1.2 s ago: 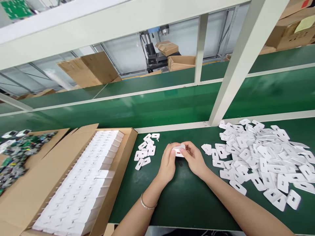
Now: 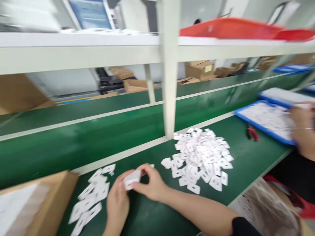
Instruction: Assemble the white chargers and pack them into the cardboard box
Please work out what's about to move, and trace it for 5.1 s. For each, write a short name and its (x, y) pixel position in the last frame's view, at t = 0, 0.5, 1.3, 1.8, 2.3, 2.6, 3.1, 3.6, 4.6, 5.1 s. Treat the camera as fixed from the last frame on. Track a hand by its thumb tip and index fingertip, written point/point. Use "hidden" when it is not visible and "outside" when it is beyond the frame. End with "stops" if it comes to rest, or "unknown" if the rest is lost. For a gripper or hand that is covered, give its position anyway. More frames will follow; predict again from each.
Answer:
white charger: (132, 179) (132, 175) outside outside outside stops
white slotted charger cover: (152, 167) (148, 166) (143, 165) (145, 164) (146, 162) (146, 163) (144, 163) (142, 163) (137, 171) (137, 170)
left hand: (123, 178)/(132, 172) (139, 174)/(128, 162) outside outside/(26, 233) (69, 201)/(69, 187) (127, 168)/(129, 158) (128, 171)/(132, 162) (137, 173)/(140, 166) (134, 171)/(136, 168) (134, 171)/(136, 168)
right hand: (130, 186)/(136, 173) (134, 186)/(131, 170) (143, 169)/(141, 165) (148, 165)/(146, 162) (149, 163)/(148, 162) (151, 162)/(148, 162) (149, 161)/(146, 163) (150, 162)/(142, 162) (141, 173)/(136, 171) (144, 173)/(138, 170)

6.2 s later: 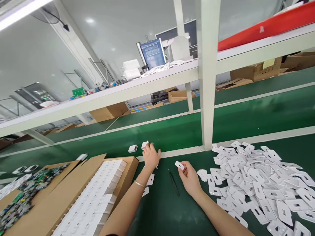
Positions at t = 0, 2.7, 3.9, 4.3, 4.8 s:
white charger: (145, 145) (173, 183) (159, 173) (158, 174) (160, 175)
white slotted charger cover: (180, 165) (172, 183) (170, 187) (170, 186) (171, 184)
right hand: (180, 167)/(179, 167) (170, 183)/(173, 178) (173, 181)/(172, 178) (171, 182)/(172, 177) (174, 180)/(172, 170)

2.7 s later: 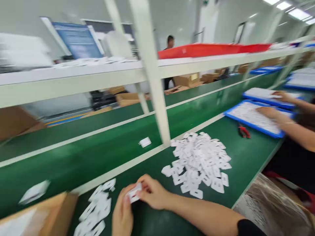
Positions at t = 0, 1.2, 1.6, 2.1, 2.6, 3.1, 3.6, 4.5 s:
white charger: (134, 193) (104, 192) (105, 195) (111, 195) (117, 195) outside outside outside
white slotted charger cover: (135, 195) (132, 201) (133, 199) (133, 197) (132, 195) hidden hidden hidden
right hand: (132, 196)/(136, 188) (135, 192)/(134, 189) (134, 194)/(134, 188) (136, 190)/(133, 180) (136, 185)/(136, 175) (140, 175)/(143, 165) (150, 172)/(146, 167) (156, 169)/(150, 167)

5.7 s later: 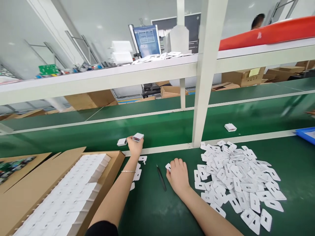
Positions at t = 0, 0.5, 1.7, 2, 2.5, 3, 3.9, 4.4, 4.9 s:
white charger: (138, 137) (132, 179) (147, 173) (148, 175) (151, 173) (152, 175) (152, 177) (157, 176) (153, 175)
white slotted charger cover: (168, 167) (166, 165) (159, 175) (158, 177) (159, 176) (160, 178) (158, 183) (161, 178) hidden
left hand: (143, 139)/(135, 136) (156, 175)/(149, 167) (160, 182)/(159, 169) (153, 176)/(159, 171) (152, 176)/(161, 169) (156, 176)/(163, 171) (154, 178)/(162, 177) (155, 174)/(163, 173) (148, 170)/(156, 165)
right hand: (171, 168)/(171, 167) (165, 167)/(165, 163) (160, 177)/(154, 169) (161, 178)/(156, 165) (162, 173)/(159, 169) (162, 174)/(159, 171) (159, 177)/(158, 176) (158, 176)/(160, 174) (157, 180)/(156, 170)

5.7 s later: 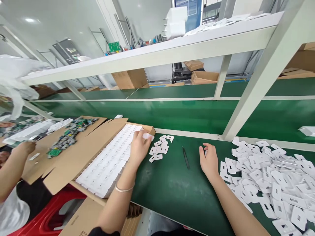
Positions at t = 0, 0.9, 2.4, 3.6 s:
white charger: (147, 136) (137, 138) (134, 147) (134, 147)
left hand: (150, 137)/(149, 132) (143, 141)/(141, 136) (164, 158)/(160, 152) (163, 158)/(160, 154)
right hand: (201, 146)/(202, 145) (204, 152)/(200, 148) (199, 164)/(203, 158) (206, 164)/(203, 157)

